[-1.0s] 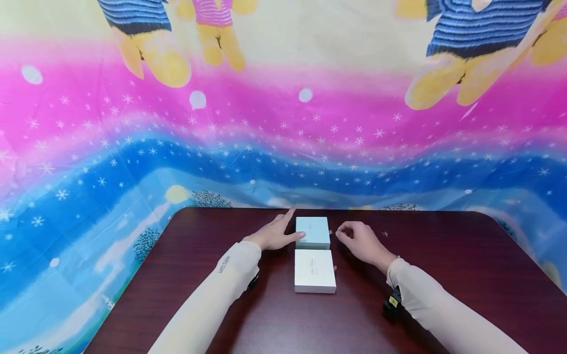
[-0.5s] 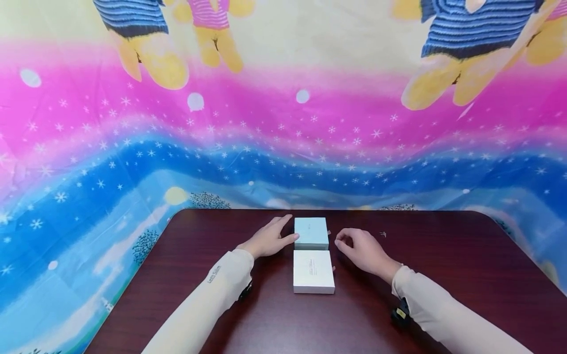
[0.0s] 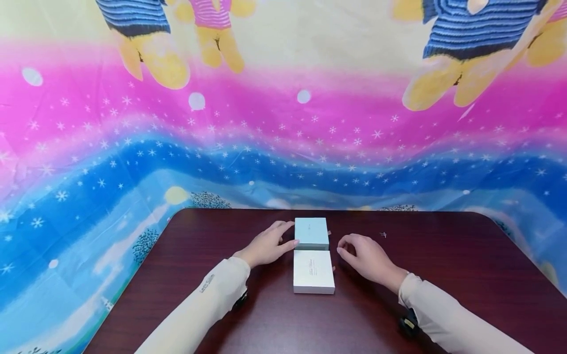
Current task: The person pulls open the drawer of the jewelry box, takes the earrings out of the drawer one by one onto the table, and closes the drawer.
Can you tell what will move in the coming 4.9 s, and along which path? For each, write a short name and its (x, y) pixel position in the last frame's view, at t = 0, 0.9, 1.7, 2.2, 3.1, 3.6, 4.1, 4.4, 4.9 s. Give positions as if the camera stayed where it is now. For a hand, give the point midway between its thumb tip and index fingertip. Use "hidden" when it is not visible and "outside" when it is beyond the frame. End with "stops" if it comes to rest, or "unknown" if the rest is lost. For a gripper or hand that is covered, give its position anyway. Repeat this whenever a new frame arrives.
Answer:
left hand: (299, 233) (302, 246) (308, 266) (310, 270) stops
right hand: (341, 252) (342, 262) (343, 268) (342, 268) (337, 266) (337, 267) (336, 268) stops

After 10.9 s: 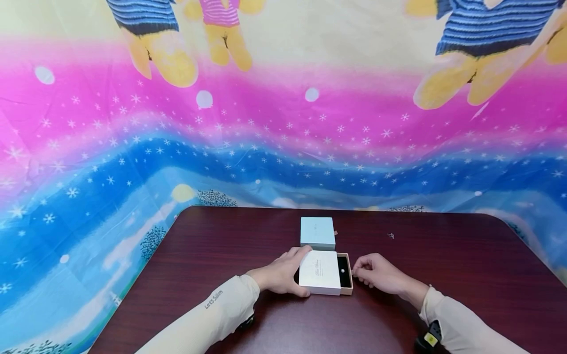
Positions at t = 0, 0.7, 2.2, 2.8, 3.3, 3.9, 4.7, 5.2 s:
right hand: (356, 276) (358, 276) (364, 277) (367, 277) (369, 278) (373, 278) (377, 278) (379, 278)

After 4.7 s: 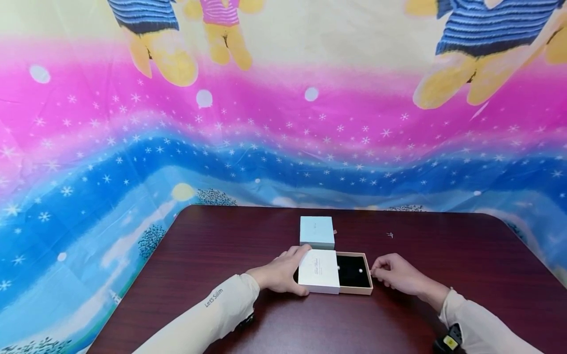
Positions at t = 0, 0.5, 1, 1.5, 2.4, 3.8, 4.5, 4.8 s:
right hand: (376, 277) (378, 277) (380, 278) (381, 277) (382, 277) (385, 271) (384, 264) (381, 264)

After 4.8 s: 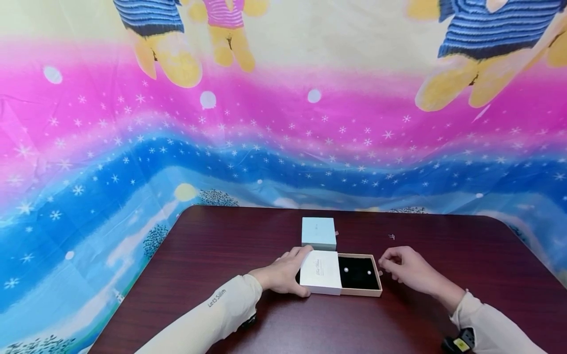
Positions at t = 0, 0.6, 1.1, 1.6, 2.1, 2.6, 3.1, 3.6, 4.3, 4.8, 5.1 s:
right hand: (382, 266) (375, 269) (367, 273) (362, 274) (359, 275) (356, 276) (353, 276) (352, 274) stops

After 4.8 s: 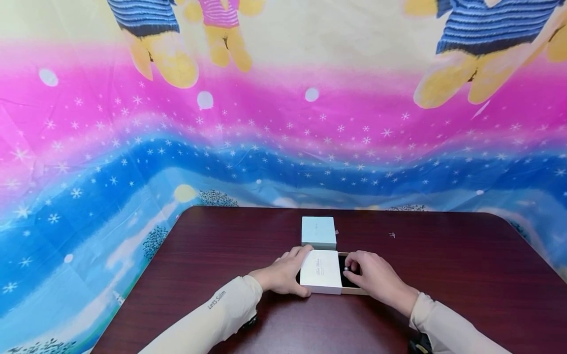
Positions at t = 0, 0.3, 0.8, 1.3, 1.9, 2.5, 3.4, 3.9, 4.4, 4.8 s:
pearl earring: (346, 268) (346, 269) (347, 269) (347, 268) (346, 267) (348, 264) (355, 263) (359, 263) (362, 262) (366, 262)
right hand: (349, 272) (349, 272) (350, 272) (350, 271) (349, 269) (350, 267) (358, 266) (363, 266) (366, 266) (370, 266)

